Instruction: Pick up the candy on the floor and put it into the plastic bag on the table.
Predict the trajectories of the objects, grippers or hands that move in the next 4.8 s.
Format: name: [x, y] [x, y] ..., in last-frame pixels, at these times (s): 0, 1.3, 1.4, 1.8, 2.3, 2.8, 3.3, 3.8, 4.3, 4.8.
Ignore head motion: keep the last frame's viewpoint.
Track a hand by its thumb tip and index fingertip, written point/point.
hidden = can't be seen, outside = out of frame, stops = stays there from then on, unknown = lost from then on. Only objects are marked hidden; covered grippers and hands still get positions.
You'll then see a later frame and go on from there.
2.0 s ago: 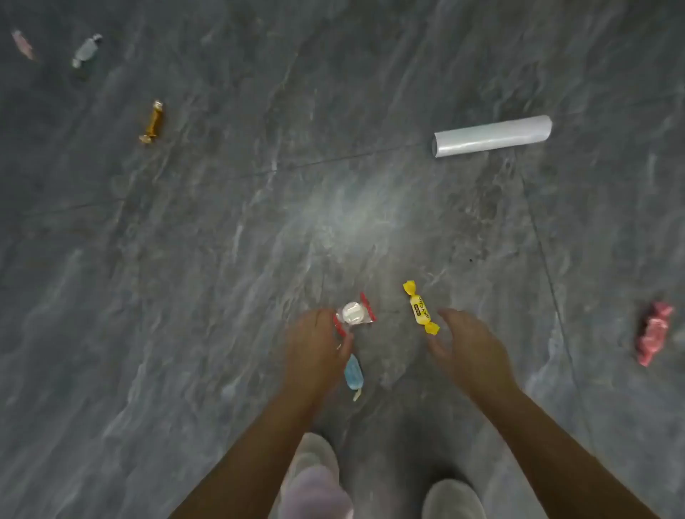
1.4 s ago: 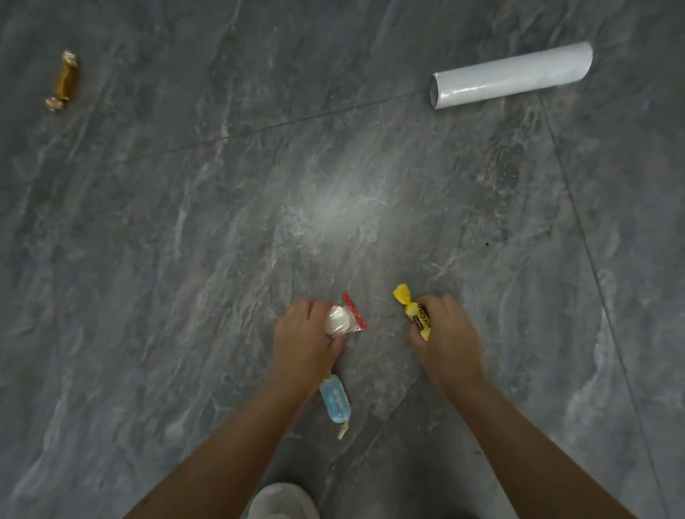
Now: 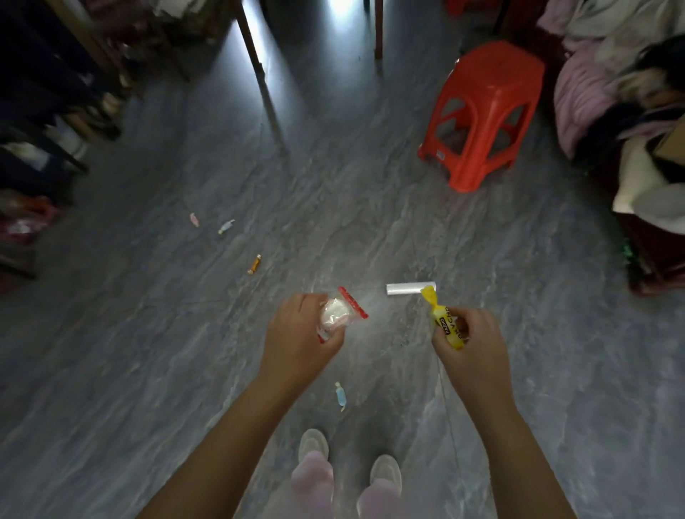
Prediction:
white candy in clear red-edged wrapper: [336, 312] [61, 110] [78, 97] [119, 24] outside outside outside outside outside outside
yellow wrapped candy: [445, 322] [140, 99] [155, 90] [191, 22] outside outside outside outside outside outside
left hand: [342, 326]/[326, 302] [61, 114]/[46, 105] [77, 101]/[62, 89] [119, 25]/[110, 16] outside outside outside outside outside outside
right hand: [434, 324]/[442, 312] [123, 99]/[124, 92] [139, 90]/[141, 82] [179, 18]/[185, 15] outside outside outside outside outside outside

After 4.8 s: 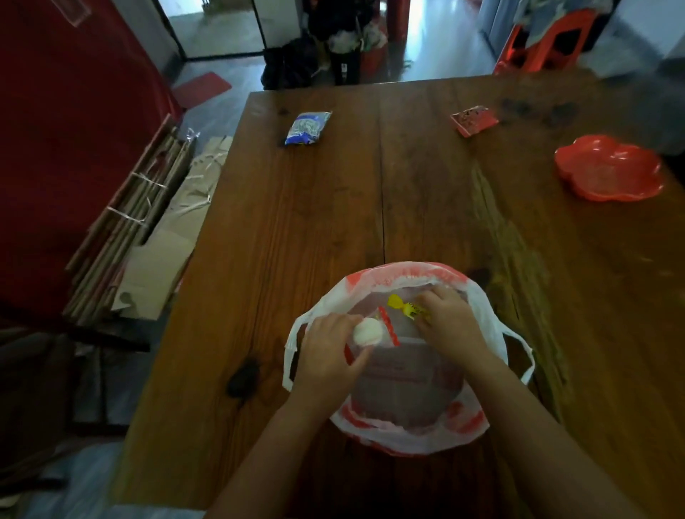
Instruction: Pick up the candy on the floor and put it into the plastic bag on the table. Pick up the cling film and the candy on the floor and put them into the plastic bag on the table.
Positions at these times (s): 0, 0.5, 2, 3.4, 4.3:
white candy in clear red-edged wrapper: [369, 332] [392, 329] hidden hidden hidden
left hand: [378, 342]/[365, 315] [389, 344]/[386, 318] unknown
right hand: [418, 316]/[416, 301] [474, 326]/[479, 306] unknown

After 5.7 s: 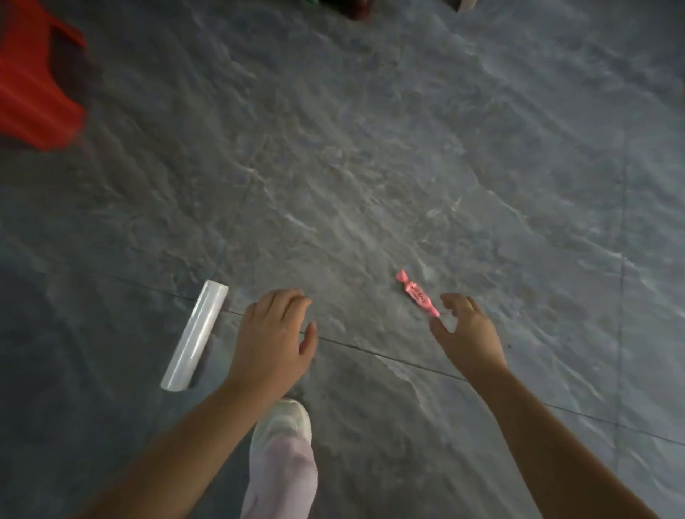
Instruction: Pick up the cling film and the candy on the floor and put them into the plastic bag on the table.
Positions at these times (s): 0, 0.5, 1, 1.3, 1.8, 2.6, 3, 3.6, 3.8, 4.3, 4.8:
pink-red wrapped candy with lettering: [417, 294] [408, 298] [341, 308] [282, 307] [275, 311] [390, 322] hidden hidden hidden hidden hidden
roll of cling film: [195, 335] [195, 335] [195, 335] [195, 335] [190, 331] [220, 353] hidden hidden hidden hidden hidden
left hand: [312, 323]/[306, 308] [296, 346]/[293, 331] [253, 362]/[249, 349] [210, 364]/[196, 345] [193, 355]/[173, 333] [231, 380]/[206, 352] unknown
right hand: [432, 320]/[438, 298] [408, 309]/[413, 295] [339, 318]/[341, 305] [278, 318]/[282, 306] [269, 320]/[274, 310] [381, 335]/[390, 323] unknown

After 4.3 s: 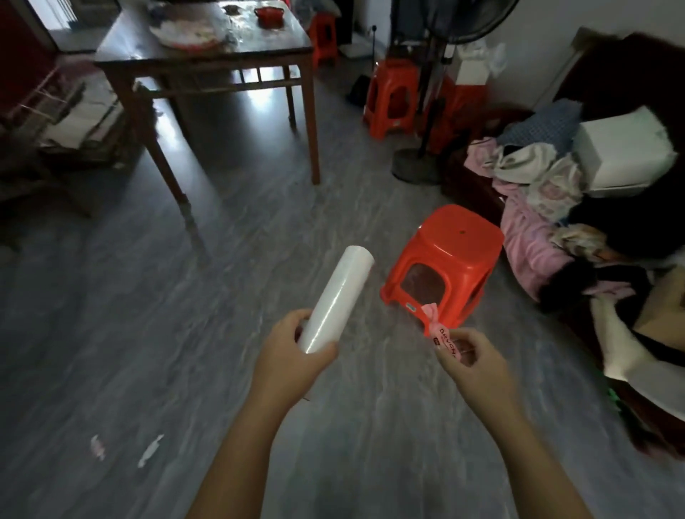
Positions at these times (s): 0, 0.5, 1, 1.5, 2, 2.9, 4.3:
pink-red wrapped candy with lettering: [442, 336] [376, 136] [286, 74] [254, 40] [226, 18] [197, 32] [189, 10]
roll of cling film: [330, 314] [306, 132] [223, 83] [202, 41] [179, 4] outside [186, 16]
left hand: [335, 344]/[322, 312] [313, 156]/[298, 139] [231, 100]/[217, 91] [209, 57]/[197, 49] [185, 19]/[175, 12] [163, 9]/[154, 3] [165, 4]/[161, 3]
right hand: [436, 351]/[440, 339] [374, 145]/[376, 138] [285, 81]/[285, 74] [255, 48]/[254, 41] [225, 22]/[226, 20] [198, 32]/[198, 31] [191, 10]/[191, 5]

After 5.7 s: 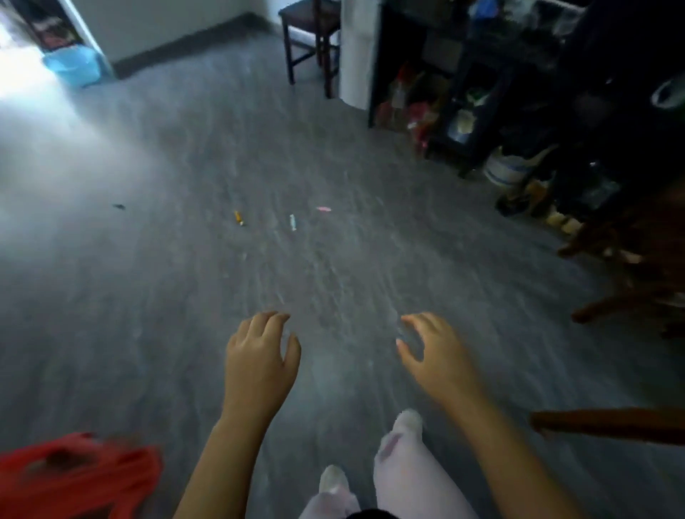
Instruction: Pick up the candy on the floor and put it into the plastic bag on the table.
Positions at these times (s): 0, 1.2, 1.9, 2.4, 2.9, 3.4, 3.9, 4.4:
blue wrapped candy: [120, 207] [120, 207] [120, 207] [120, 207] [121, 205] [122, 205] [139, 196] [193, 177]
left hand: [293, 333]/[286, 323] [17, 100]/[18, 111] [16, 94]/[18, 108] [98, 178]/[92, 180] [122, 194]/[113, 196] [121, 198]/[115, 197] [135, 190]/[134, 188] [183, 171]/[185, 167]
right hand: [401, 344]/[403, 326] [103, 76]/[107, 75] [75, 86]/[79, 87] [115, 146]/[120, 148] [129, 170]/[132, 171] [140, 172]/[141, 171] [157, 172]/[160, 173] [204, 177]/[208, 176]

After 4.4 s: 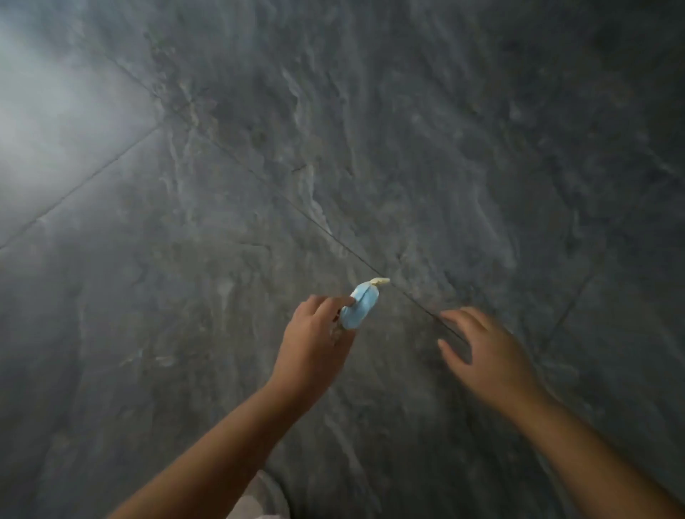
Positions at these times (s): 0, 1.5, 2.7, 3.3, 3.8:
blue wrapped candy: [360, 305] [550, 365] hidden hidden hidden
left hand: [351, 324]/[351, 299] [525, 401]/[537, 346] unknown
right hand: [440, 341]/[441, 320] [662, 497]/[677, 472] unknown

